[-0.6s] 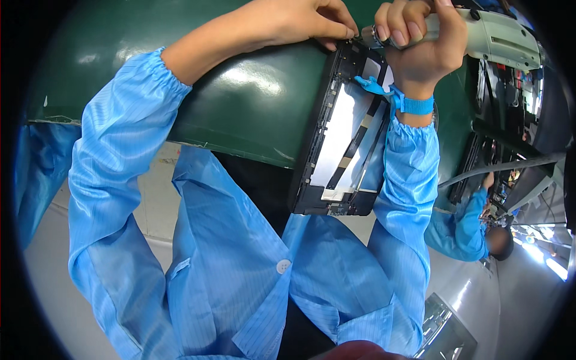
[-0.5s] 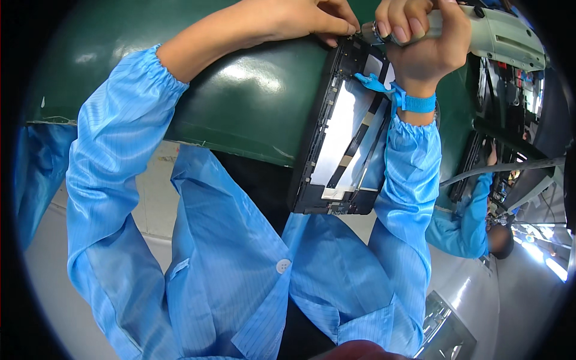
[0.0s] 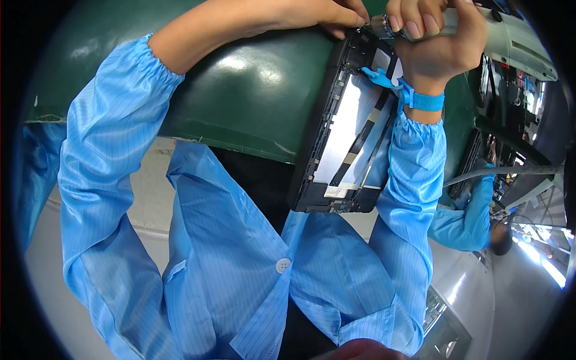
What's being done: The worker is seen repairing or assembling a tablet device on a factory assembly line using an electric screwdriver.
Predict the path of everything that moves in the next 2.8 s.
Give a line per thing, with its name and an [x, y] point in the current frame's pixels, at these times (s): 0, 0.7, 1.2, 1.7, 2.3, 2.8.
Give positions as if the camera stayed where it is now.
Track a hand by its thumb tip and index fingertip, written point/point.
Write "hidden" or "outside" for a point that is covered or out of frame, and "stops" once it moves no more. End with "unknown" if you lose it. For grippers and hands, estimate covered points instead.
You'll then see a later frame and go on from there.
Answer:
pale green electric screwdriver: [493, 36] [486, 31] [489, 23] [526, 95] [494, 125] [494, 127]
open black tablet with silver panel: [351, 124] [351, 124] [354, 125] [369, 61] outside outside
left hand: [364, 22]/[359, 23] [369, 24]/[363, 26] [339, 138]/[348, 70] [320, 129]/[342, 68] outside unknown
right hand: [473, 3]/outside outside/[437, 4] outside [507, 51]/[504, 41] [481, 102]/[485, 91] [481, 101]/[483, 91]

